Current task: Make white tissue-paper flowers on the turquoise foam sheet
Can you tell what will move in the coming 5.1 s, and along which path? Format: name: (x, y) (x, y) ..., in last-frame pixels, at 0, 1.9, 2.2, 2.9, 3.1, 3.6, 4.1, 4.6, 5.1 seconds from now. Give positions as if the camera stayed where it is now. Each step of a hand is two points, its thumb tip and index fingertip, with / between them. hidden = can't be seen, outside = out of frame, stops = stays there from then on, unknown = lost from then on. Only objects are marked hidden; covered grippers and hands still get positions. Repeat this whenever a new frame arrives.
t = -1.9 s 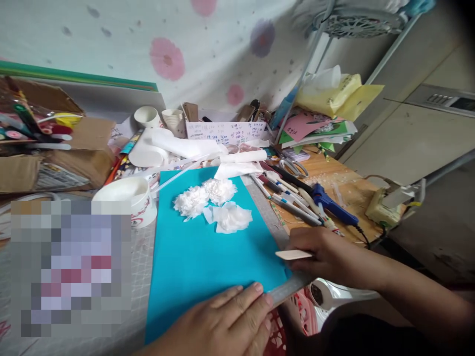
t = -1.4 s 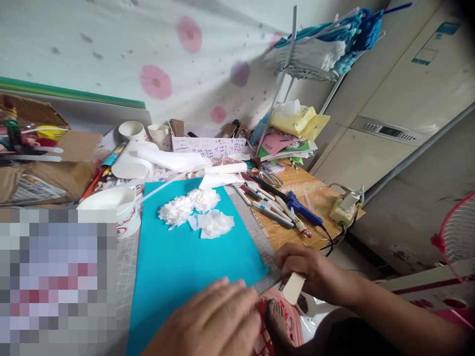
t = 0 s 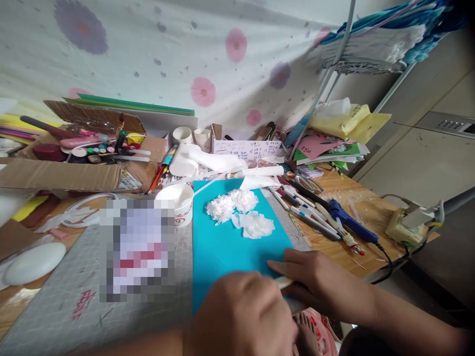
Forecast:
pointed wooden craft stick: (283, 283) (286, 224) (279, 227) (270, 236) (268, 239) (266, 248) (276, 233) (289, 206) (269, 212)
left hand: (278, 316)/(274, 335) (277, 314)/(286, 295) (278, 311)/(285, 294) (281, 310)/(286, 293) (281, 309)/(285, 294) (282, 303)/(287, 295) (279, 292)/(282, 280) (215, 225)/(220, 228) (217, 222)/(219, 232)
right hand: (285, 284)/(268, 272) (270, 225)/(268, 231) (264, 229)/(264, 235) (254, 240)/(255, 244) (252, 244)/(253, 249) (259, 247)/(257, 253) (270, 239)/(264, 240) (275, 202)/(268, 208) (254, 215)/(253, 217)

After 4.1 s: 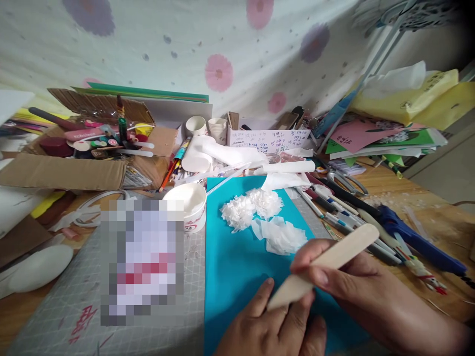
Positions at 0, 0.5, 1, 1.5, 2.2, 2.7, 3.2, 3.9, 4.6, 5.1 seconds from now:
pointed wooden craft stick: (323, 265) (339, 222) (303, 224) (285, 222) (306, 214) (284, 222) (296, 217) (290, 219) (332, 232) (461, 345)
left hand: (318, 337)/(321, 318) (231, 234)/(237, 237) (234, 230)/(235, 242) (237, 237)/(236, 247) (239, 228)/(242, 238) (236, 238)/(239, 247) (235, 234)/(238, 239) (237, 235)/(238, 240) (256, 251)/(253, 261) (297, 349)/outside
right hand: (312, 272)/(301, 271) (317, 215)/(302, 220) (283, 228)/(281, 230) (267, 229)/(265, 230) (282, 216)/(282, 219) (269, 230)/(267, 229) (277, 223)/(275, 223) (271, 222)/(270, 224) (306, 233)/(307, 237) outside/(396, 347)

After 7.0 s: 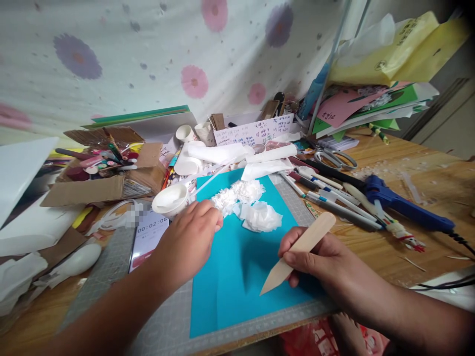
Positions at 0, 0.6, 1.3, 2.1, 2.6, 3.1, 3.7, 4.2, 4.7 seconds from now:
pointed wooden craft stick: (298, 253) (361, 209) (353, 231) (380, 224) (350, 229) (390, 327) (343, 258) (392, 338) (375, 304)
left hand: (214, 223)/(217, 232) (249, 297)/(245, 324) outside/(313, 299) outside (325, 291)/(324, 283) (315, 265)/(316, 280) (315, 268)/(317, 282) (313, 268)/(317, 278) (314, 276)/(314, 282)
right hand: (281, 253)/(285, 258) (338, 209)/(342, 210) (333, 229)/(337, 234) (350, 219)/(357, 237) (348, 251)/(360, 267) (370, 308)/(343, 298) (330, 266)/(326, 255) (370, 303)/(338, 277) (367, 283)/(349, 271)

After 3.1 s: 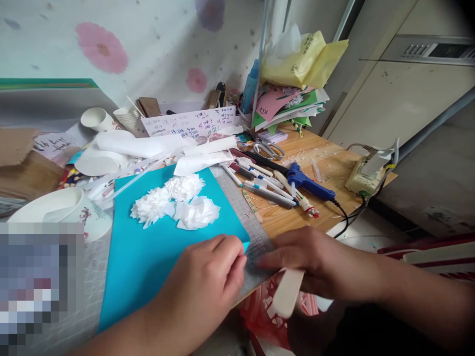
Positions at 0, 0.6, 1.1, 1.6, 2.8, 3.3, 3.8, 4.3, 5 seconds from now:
pointed wooden craft stick: (289, 291) (265, 241) (294, 298) (286, 272) (345, 326) (275, 298) (222, 221) (193, 215) (204, 203)
stack of flat white tissue pieces: (197, 213) (197, 213) (197, 213) (197, 213) (197, 213) (197, 213) (197, 213) (203, 199) (211, 177)
right hand: (277, 280)/(260, 277) (255, 250)/(251, 241) (283, 272)/(262, 258) (282, 256)/(272, 250) (330, 332)/(328, 352) (289, 302)/(275, 318) (234, 243)/(219, 225) (204, 225)/(197, 214) (214, 205)/(202, 202)

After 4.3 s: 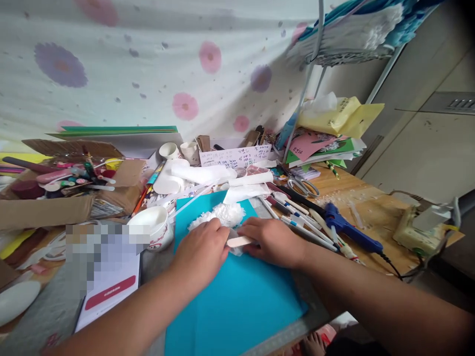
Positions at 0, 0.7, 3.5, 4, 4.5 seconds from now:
pointed wooden craft stick: (240, 241) (253, 232) (286, 233) stops
stack of flat white tissue pieces: (248, 227) (258, 210) (263, 216) stops
small single white tissue piece: hidden (234, 242) (231, 254) stops
left hand: (223, 246)/(225, 245) (217, 240)/(219, 246) (230, 256)/(224, 257) (230, 262)/(225, 254) (225, 253)/(221, 262)
right hand: (247, 252)/(240, 241) (259, 235)/(248, 231) unknown

